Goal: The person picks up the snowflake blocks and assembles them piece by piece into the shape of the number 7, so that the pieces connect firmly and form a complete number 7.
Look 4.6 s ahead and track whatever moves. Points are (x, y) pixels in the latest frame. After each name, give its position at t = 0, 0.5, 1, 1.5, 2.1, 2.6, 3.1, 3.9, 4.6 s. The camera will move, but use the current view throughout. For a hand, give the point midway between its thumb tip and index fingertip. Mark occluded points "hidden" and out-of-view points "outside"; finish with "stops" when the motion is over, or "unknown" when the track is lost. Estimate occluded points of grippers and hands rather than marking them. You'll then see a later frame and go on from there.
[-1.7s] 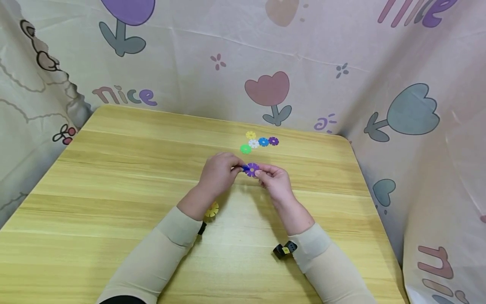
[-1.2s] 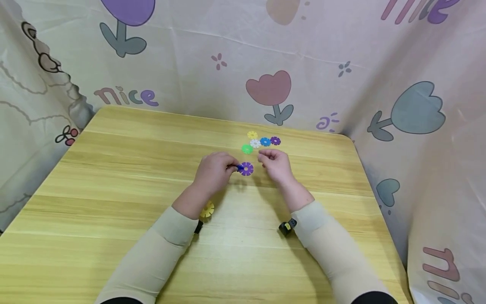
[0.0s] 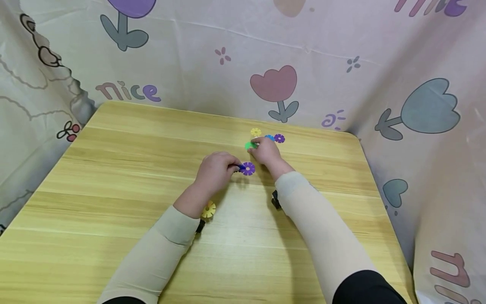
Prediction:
multicolored snowflake block assembly: (241, 168) (243, 168) (244, 166) (244, 166) (244, 167) (245, 168) (247, 169) (250, 169) (220, 154)
green snowflake block: (249, 146) (251, 146) (260, 147) (269, 161) (266, 167) stops
left hand: (234, 167) (235, 167) (236, 166) (237, 165) (237, 166) (238, 168) (239, 168) (242, 168) (260, 165)
right hand: (245, 145) (248, 145) (259, 143) (268, 159) (265, 165) (265, 168) stops

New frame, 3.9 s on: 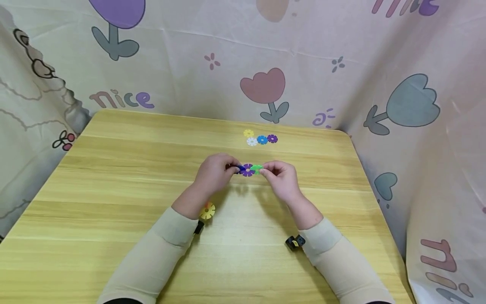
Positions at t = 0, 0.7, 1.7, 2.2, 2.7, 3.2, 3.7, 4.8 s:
multicolored snowflake block assembly: (241, 169) (212, 155) (205, 157) (203, 153) (206, 154) (204, 157) (205, 162) (201, 165)
green snowflake block: (256, 168) (258, 166) (249, 162) (246, 157) (248, 158) (247, 158) (248, 162) (245, 164)
purple snowflake block: (272, 139) (272, 139) (272, 139) (271, 139) (274, 138) (274, 148) (263, 159) (254, 163)
left hand: (234, 168) (251, 164) (242, 161) (240, 156) (242, 157) (241, 157) (242, 161) (238, 162)
right hand: (256, 170) (256, 169) (275, 136) (269, 137) (270, 138) (272, 145) (261, 157) (252, 161)

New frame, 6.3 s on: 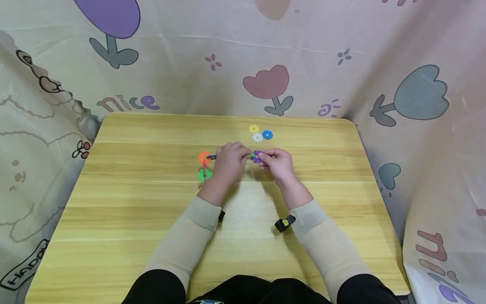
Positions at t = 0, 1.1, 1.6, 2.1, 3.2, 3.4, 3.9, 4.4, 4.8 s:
multicolored snowflake block assembly: (211, 157) (204, 151) stops
green snowflake block: (252, 156) (241, 149) stops
purple snowflake block: (257, 157) (247, 149) stops
blue snowflake block: (267, 134) (266, 135) (270, 139) (273, 142) (264, 145) (261, 146) (256, 148) stops
left hand: (246, 154) (236, 147) stops
right hand: (256, 153) (263, 135) (269, 136) (273, 140) (263, 143) (261, 144) (256, 147) stops

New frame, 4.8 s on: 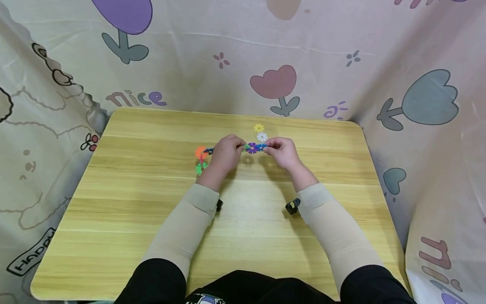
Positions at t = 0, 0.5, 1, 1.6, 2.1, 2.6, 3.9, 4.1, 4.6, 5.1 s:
blue snowflake block: (261, 147) (260, 151) (258, 151) (250, 152) (250, 155) (249, 155) (247, 151) (245, 149) stops
white snowflake block: (262, 137) (262, 137) (262, 137) (262, 137) (262, 137) (261, 135) (267, 136) (267, 134) (260, 138) (254, 144)
left hand: (240, 146) (239, 149) (251, 149) (244, 150) (244, 153) (243, 154) (241, 149) (238, 147) stops
right hand: (260, 147) (259, 152) (255, 152) (267, 142) (265, 134) (259, 135) (267, 132) (267, 130) (259, 135) (253, 142)

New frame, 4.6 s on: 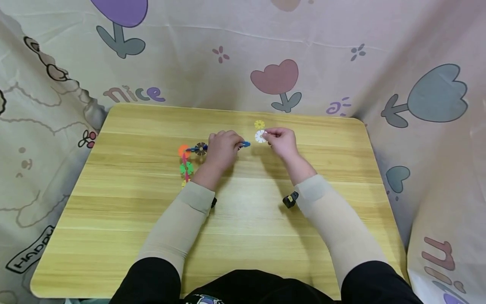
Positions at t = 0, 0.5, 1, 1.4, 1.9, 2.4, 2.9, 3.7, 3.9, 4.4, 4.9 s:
white snowflake block: (260, 136) (254, 142) (255, 142) (254, 142) (254, 143) (249, 143) (249, 144) (246, 147) (248, 148) stops
right hand: (259, 132) (253, 139) (253, 139) (252, 140) (252, 142) (259, 130) (262, 116) (257, 123) (256, 123) (258, 125) (259, 128)

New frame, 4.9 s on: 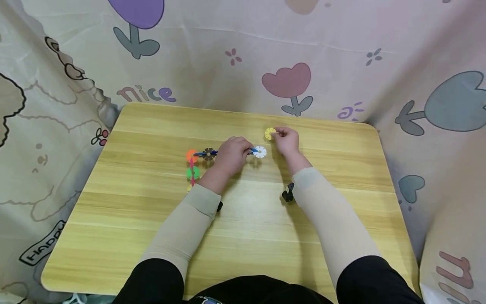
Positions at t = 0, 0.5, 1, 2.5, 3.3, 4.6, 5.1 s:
multicolored snowflake block assembly: (209, 154) (208, 152) (208, 153) (211, 157) (213, 153) (251, 149) (248, 145)
yellow snowflake block: (270, 133) (274, 137) (273, 143) (274, 149) (276, 154) hidden hidden
left hand: (248, 150) (247, 146) (246, 145) (251, 148) (254, 150) (246, 147) (232, 137)
right hand: (269, 131) (273, 134) (272, 142) (273, 149) (271, 156) (265, 154) (268, 156)

